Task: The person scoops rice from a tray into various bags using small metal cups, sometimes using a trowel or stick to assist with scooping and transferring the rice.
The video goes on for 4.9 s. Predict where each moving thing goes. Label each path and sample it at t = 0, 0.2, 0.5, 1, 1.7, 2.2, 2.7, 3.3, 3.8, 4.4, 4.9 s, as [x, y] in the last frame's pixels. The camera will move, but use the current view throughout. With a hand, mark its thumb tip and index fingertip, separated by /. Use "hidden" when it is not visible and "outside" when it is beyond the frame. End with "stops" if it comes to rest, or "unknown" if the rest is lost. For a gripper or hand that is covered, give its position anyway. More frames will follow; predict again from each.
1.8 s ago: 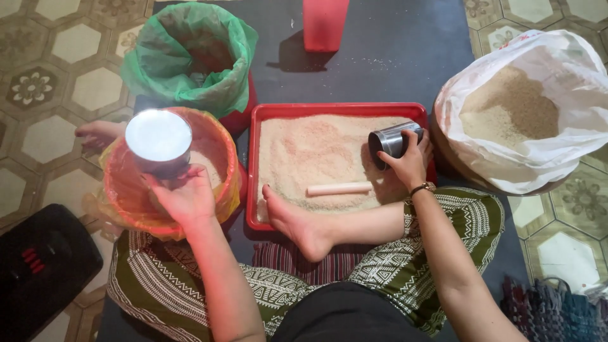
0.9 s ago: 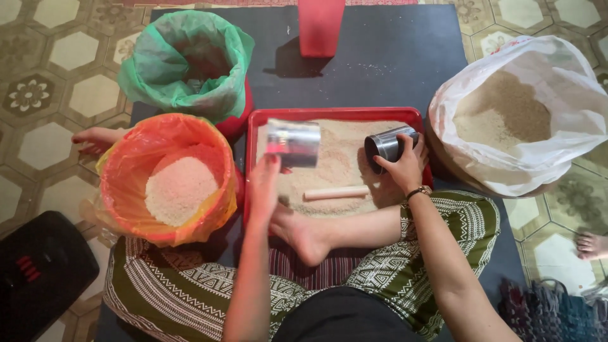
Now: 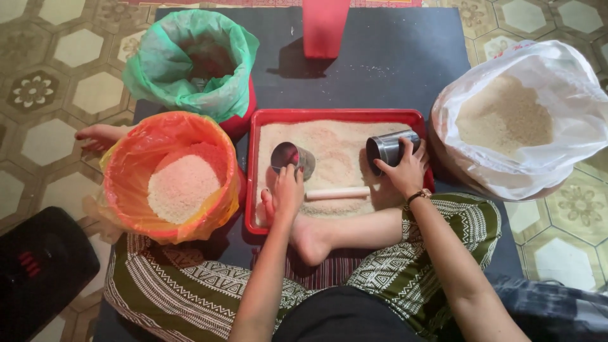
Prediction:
small steel measuring cup: [293, 161] [293, 160] [292, 160] [292, 161] [291, 159] [295, 155] [328, 155] [330, 155] [338, 159] stops
large dark steel cup: [392, 151] [393, 151] [392, 149] [391, 148] [391, 148] [392, 149] [373, 148] [387, 136] [376, 121] [382, 133] [386, 144]
white cylindrical stick: [337, 193] [337, 193] [337, 193] [337, 193] [337, 193] [337, 193] [337, 193] [337, 193] [337, 193] [343, 194] [343, 170]
left hand: [300, 171]/[297, 168] [301, 172]/[296, 168] [299, 171]/[295, 166] [299, 171]/[295, 166] [298, 169]/[294, 169] [307, 165]/[301, 167] [323, 161]/[316, 160] [338, 175]/[333, 170] [347, 176]/[332, 165] [339, 202]/[330, 190] [330, 181]/[325, 173]
right hand: [374, 161]/[400, 140] [374, 161]/[400, 139] [373, 160]/[400, 137] [372, 157]/[400, 137] [373, 159]/[399, 137] [370, 159]/[399, 137] [358, 163]/[383, 138] [381, 143]/[415, 128] [355, 149]/[388, 119] [376, 138]/[407, 122] [401, 136]/[413, 141]

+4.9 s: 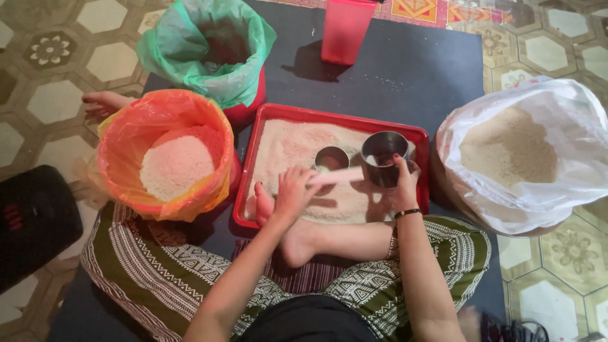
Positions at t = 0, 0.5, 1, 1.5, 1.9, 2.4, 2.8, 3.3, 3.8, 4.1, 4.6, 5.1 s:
small steel measuring cup: [331, 162] [331, 162] [325, 162] [305, 151] [200, 114] [163, 121] [206, 129] [298, 158] [299, 161] [300, 161] [299, 160] [313, 168]
large dark steel cup: [385, 158] [387, 158] [384, 158] [385, 159] [383, 161] [382, 162] [383, 163] [382, 163] [374, 161] [375, 162] [373, 163] [359, 164]
white cylindrical stick: [335, 177] [335, 152] [314, 193] stops
left hand: [321, 185]/[318, 176] [324, 161]/[321, 153] [321, 186]/[322, 175] [301, 170]/[301, 170] [205, 140]/[200, 145] [142, 140]/[161, 143] [168, 147]/[174, 131] [296, 163]/[294, 163] [298, 167]/[290, 165] [298, 167]/[290, 165] [297, 166]/[289, 164] [310, 174]/[306, 170]
right hand: [401, 153]/[412, 159] [400, 152]/[403, 160] [397, 150]/[401, 158] [397, 152]/[400, 159] [396, 154]/[399, 162] [396, 154]/[401, 163] [396, 155]/[401, 164] [395, 155]/[399, 164] [369, 163]/[399, 161] [354, 169]/[389, 156] [350, 170]/[383, 155] [340, 177]/[371, 159]

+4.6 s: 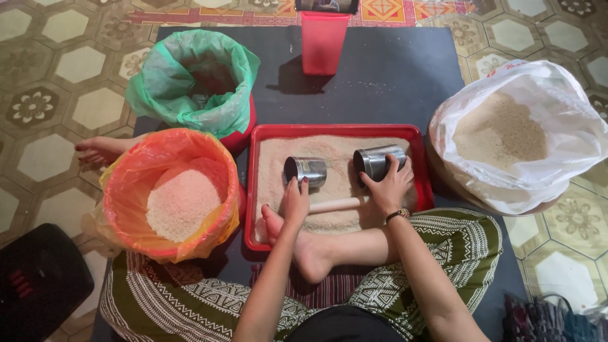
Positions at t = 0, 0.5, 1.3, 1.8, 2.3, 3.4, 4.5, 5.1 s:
small steel measuring cup: [306, 172] [321, 177] [331, 172] stops
large dark steel cup: [380, 163] [366, 167] [381, 144] [363, 135] [370, 132] [383, 161] stops
white cylindrical stick: [334, 204] [334, 204] [334, 204] [334, 204] [334, 204] [336, 202] [321, 164] [340, 200]
left hand: [305, 178]/[296, 177] [321, 184]/[314, 181] [335, 193]/[329, 187] [332, 196]/[332, 185] [336, 196]/[335, 184] [334, 207]/[329, 199] [321, 173]/[315, 165] [337, 194]/[338, 184]
right hand: [359, 174]/[388, 154] [351, 182]/[378, 159] [362, 162]/[398, 142] [343, 162]/[372, 136] [355, 163]/[377, 134] [368, 172]/[393, 152] stops

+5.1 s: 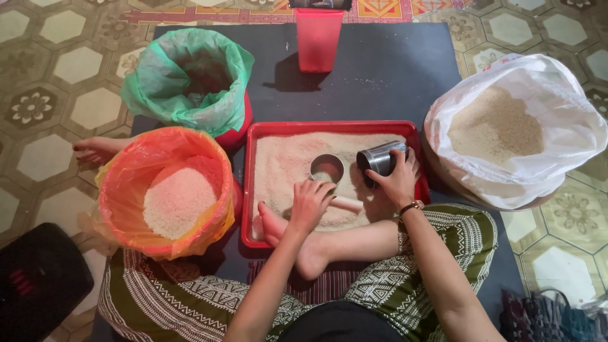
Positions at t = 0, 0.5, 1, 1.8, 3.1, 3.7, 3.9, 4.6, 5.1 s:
small steel measuring cup: [327, 170] [323, 172] [247, 148] [164, 161] [166, 160] [299, 142] [309, 137] [309, 171] [312, 174]
left hand: [335, 195]/[336, 185] [329, 188]/[326, 188] [248, 172]/[246, 170] [155, 186]/[160, 186] [159, 195]/[161, 184] [294, 157]/[293, 156] [312, 146]/[307, 151] [303, 175]/[305, 177] [304, 176]/[301, 174]
right hand: [365, 172]/[391, 151] [366, 171]/[391, 151] [366, 173]/[391, 152] [366, 172]/[392, 151] [366, 173]/[392, 152] [365, 173]/[390, 152] [367, 172]/[391, 152] [367, 163]/[405, 144] [359, 176]/[391, 147]

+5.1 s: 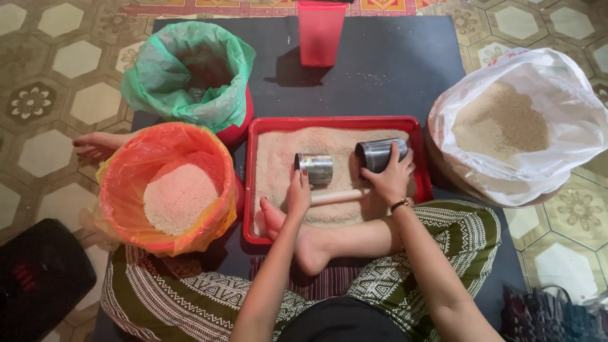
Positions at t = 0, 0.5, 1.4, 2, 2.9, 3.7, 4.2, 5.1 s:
small steel measuring cup: [313, 169] [325, 160] [331, 165] [331, 165] [331, 165] [327, 165] [288, 150] [178, 153]
large dark steel cup: [381, 155] [381, 148] [373, 134] [384, 154] [388, 156] stops
white cylindrical stick: [334, 197] [334, 197] [334, 197] [340, 190] [327, 147] [331, 195] stops
left hand: [306, 171]/[303, 169] [329, 178]/[327, 177] [334, 184]/[316, 180] [339, 201]/[335, 189] [327, 155]/[323, 146] [333, 185]/[329, 178] [285, 174]/[284, 173] [162, 178]/[176, 179]
right hand: [361, 171]/[394, 142] [363, 160]/[397, 136] [362, 166]/[377, 132] [366, 169]/[391, 143] stops

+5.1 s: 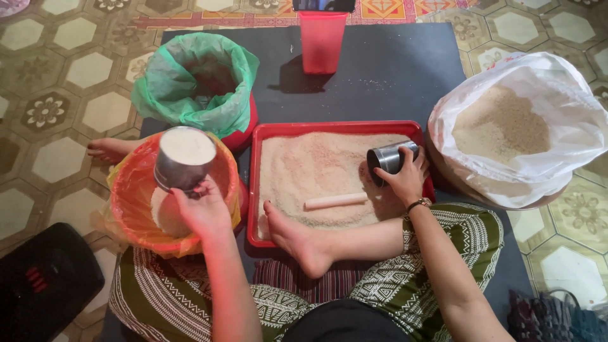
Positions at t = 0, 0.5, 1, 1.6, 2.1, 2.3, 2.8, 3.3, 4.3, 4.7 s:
small steel measuring cup: [185, 159] [172, 163] [283, 174] [287, 189] [287, 188] [290, 187] [321, 171] [350, 183] [360, 194] [310, 168]
large dark steel cup: [392, 161] [392, 162] [391, 161] [391, 161] [391, 161] [391, 163] [391, 162] [392, 158] [396, 151] [398, 149]
white cylindrical stick: [335, 200] [335, 200] [335, 200] [335, 200] [335, 200] [334, 196] [337, 192] [366, 205] [369, 212] [369, 212]
left hand: [169, 183]/[182, 184] [164, 189]/[173, 189] [260, 176]/[258, 178] [294, 187]/[286, 190] [294, 192]/[289, 192] [296, 191]/[291, 191] [328, 187]/[324, 185] [348, 203]/[346, 199] [363, 212]/[357, 210] [309, 180]/[309, 181]

